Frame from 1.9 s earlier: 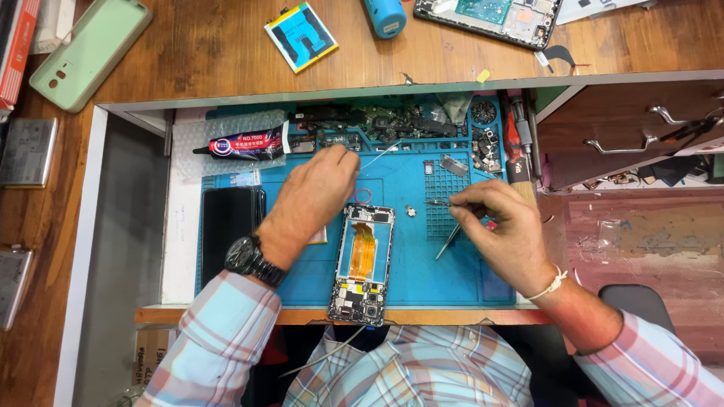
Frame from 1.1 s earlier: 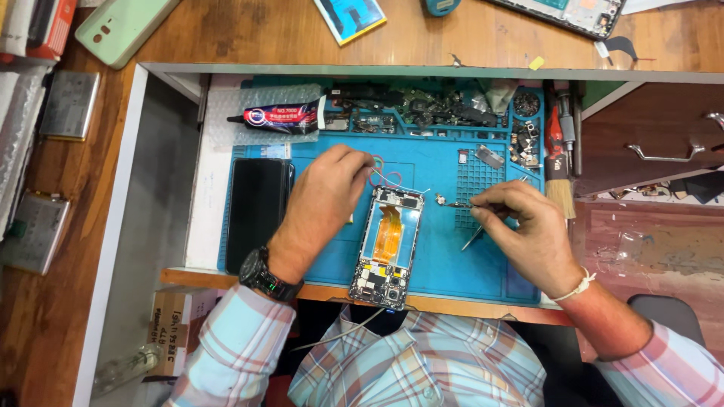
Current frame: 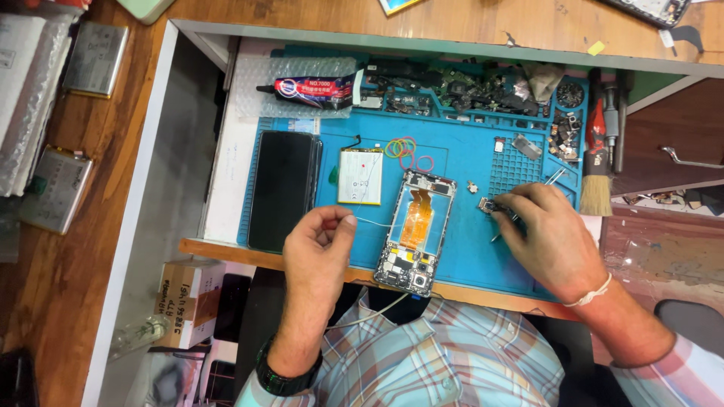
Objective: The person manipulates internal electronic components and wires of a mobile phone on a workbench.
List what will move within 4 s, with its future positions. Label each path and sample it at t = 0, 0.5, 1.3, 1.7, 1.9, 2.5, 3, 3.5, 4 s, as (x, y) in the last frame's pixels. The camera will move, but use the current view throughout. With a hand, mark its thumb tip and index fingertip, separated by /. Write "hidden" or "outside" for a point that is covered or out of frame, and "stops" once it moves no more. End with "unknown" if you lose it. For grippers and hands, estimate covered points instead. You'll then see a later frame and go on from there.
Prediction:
thin white antenna wire: (379, 224) (372, 232) (380, 241) (385, 205) (395, 192) (389, 212) (482, 257) stops
left hand: (352, 219)/(352, 217) (348, 230)/(347, 226) (362, 244)/(360, 236) (369, 209)/(364, 201) (388, 194)/(386, 177) (377, 221)/(369, 216) (459, 269)/(466, 275) (461, 276)/(476, 280) (470, 283)/(476, 286)
right hand: (497, 218)/(499, 201) (494, 215)/(497, 199) (494, 213)/(495, 196) (494, 215)/(497, 198) (494, 215)/(498, 198) (500, 226)/(502, 208) (499, 243)/(488, 245) (505, 238)/(492, 240) (497, 245)/(484, 242)

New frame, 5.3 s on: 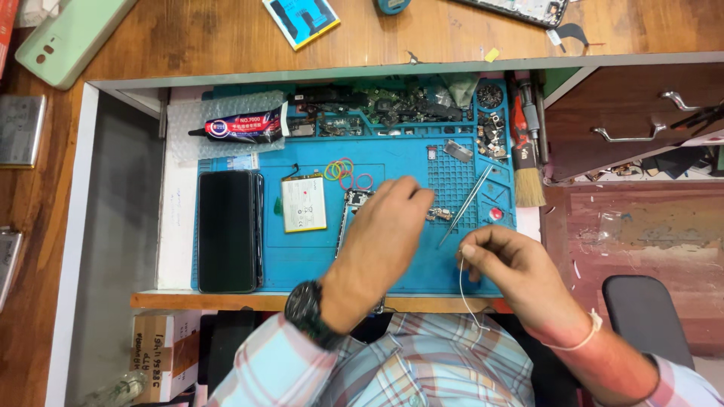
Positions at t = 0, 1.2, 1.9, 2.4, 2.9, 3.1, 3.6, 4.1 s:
small phone circuit board: (441, 214) (459, 299) (470, 308) (467, 311) (463, 306) (462, 308) stops
left hand: (413, 220)/(426, 202) (448, 318)/(452, 301) (468, 319)/(461, 296) (458, 319)/(460, 297) (459, 317)/(458, 292) (459, 320)/(458, 294) (459, 326)/(461, 292) (462, 322)/(457, 300)
right hand: (468, 252)/(461, 256) (488, 281)/(482, 274) (485, 292)/(486, 285) (478, 305)/(477, 294) (478, 308)/(478, 295) (478, 311)/(477, 297) (480, 325)/(474, 299) (475, 315)/(482, 304)

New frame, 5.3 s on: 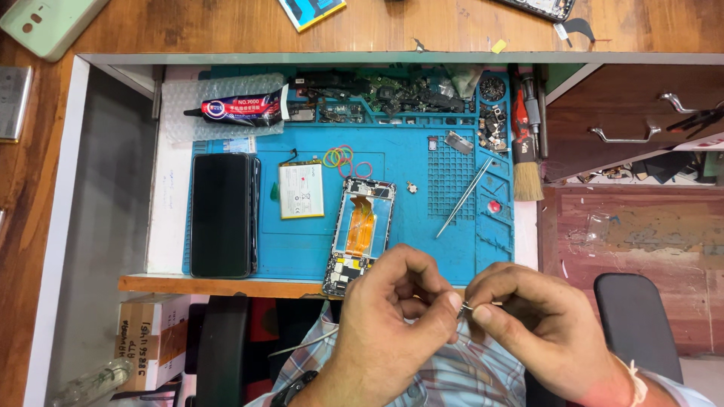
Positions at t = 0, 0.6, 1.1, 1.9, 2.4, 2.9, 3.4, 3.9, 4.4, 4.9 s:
thin white antenna wire: (467, 308) (475, 308) (468, 300) (473, 313) (471, 314) (472, 318) (472, 321) (474, 324) stops
left hand: (456, 300)/(440, 285) (459, 297)/(459, 281) (453, 292)/(463, 276) (461, 307)/(467, 286) (459, 307)/(463, 288) (460, 314)/(467, 295) (460, 312)/(468, 296) (462, 311)/(471, 297) (462, 316)/(470, 298) (461, 318)/(472, 303)
right hand: (480, 314)/(471, 310) (486, 312)/(484, 308) (482, 308)/(480, 303) (489, 319)/(487, 314) (488, 319)/(485, 316) (489, 324)/(488, 318) (488, 327)/(488, 316) (490, 329)/(491, 320) (486, 324)/(492, 315) (488, 333)/(493, 322)

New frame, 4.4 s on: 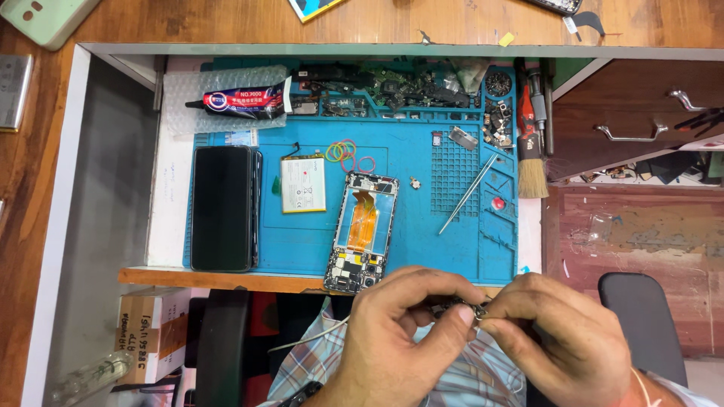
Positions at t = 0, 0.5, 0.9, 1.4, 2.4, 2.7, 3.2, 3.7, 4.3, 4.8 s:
thin white antenna wire: (477, 320) (479, 325) (480, 327) (480, 328) (479, 331) (481, 333) (481, 334) (484, 336) (481, 330) (483, 328)
left hand: (466, 313)/(475, 295) (465, 315)/(476, 301) (466, 315)/(478, 299) (467, 314)/(480, 302) (470, 320)/(481, 308) (469, 321)/(481, 309) (470, 322)/(482, 306) (470, 322)/(485, 306) (468, 319)/(484, 300) (470, 317)/(482, 300)
right hand: (490, 322)/(496, 313) (491, 331)/(497, 320) (495, 333)/(498, 324) (492, 334)/(498, 326) (492, 337)/(496, 329) (496, 339)/(497, 328) (494, 344)/(499, 333) (493, 341)/(502, 332) (492, 339)/(500, 329) (491, 334)/(501, 327)

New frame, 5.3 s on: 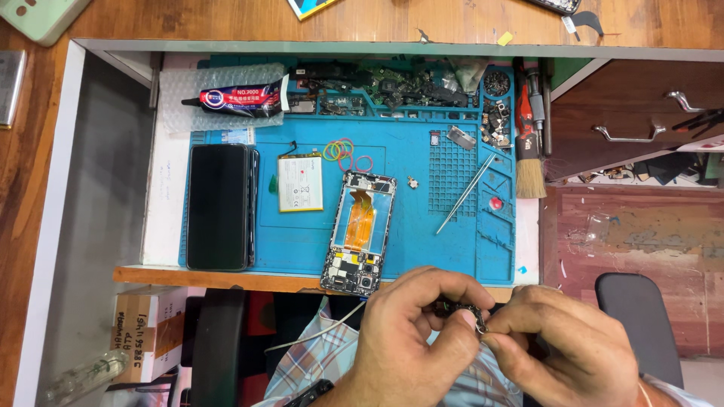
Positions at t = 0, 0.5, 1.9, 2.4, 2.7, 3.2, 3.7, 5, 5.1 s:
thin white antenna wire: (481, 329) (482, 331) (483, 332) (488, 335) (488, 335) (489, 339) (489, 337) (497, 334) (497, 334)
small phone circuit board: (466, 310) (467, 311) (467, 311) (471, 312) (473, 312) (475, 315) (475, 313) stops
left hand: (467, 316)/(481, 299) (467, 317)/(481, 300) (470, 321)/(483, 306) (473, 322)/(486, 308) (474, 323)/(489, 310) (477, 323)/(492, 309) (478, 321)/(493, 307) (486, 320)/(497, 304) (487, 320)/(497, 303)
right hand: (491, 338)/(498, 330) (491, 338)/(497, 327) (496, 338)/(500, 330) (498, 341)/(507, 333) (498, 340)/(508, 335) (501, 338)/(508, 331) (500, 336)/(509, 329) (498, 328)/(516, 331) (500, 329)/(516, 333)

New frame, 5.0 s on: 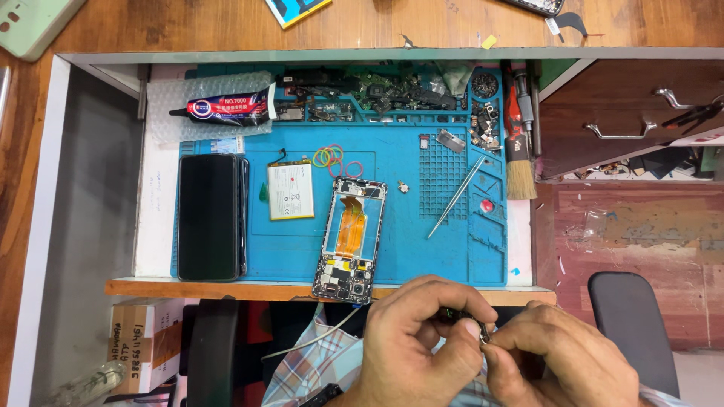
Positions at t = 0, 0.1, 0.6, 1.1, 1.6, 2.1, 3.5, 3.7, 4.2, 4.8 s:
thin white antenna wire: (484, 339) (484, 339) (485, 339) (485, 338) (486, 338) (485, 338) (485, 320) (487, 320) hidden hidden
left hand: (472, 326)/(482, 309) (472, 326)/(482, 309) (472, 326)/(482, 310) (474, 325)/(484, 309) (473, 328)/(485, 313) (471, 328)/(483, 311) (471, 312)/(463, 302) stops
right hand: (485, 333)/(503, 336) (487, 334)/(503, 337) (487, 333)/(501, 333) (486, 331)/(502, 334) (487, 332)/(502, 332) (487, 333)/(502, 332) (490, 321)/(500, 315) (493, 322)/(507, 322) (498, 320)/(498, 314) (501, 321)/(502, 320)

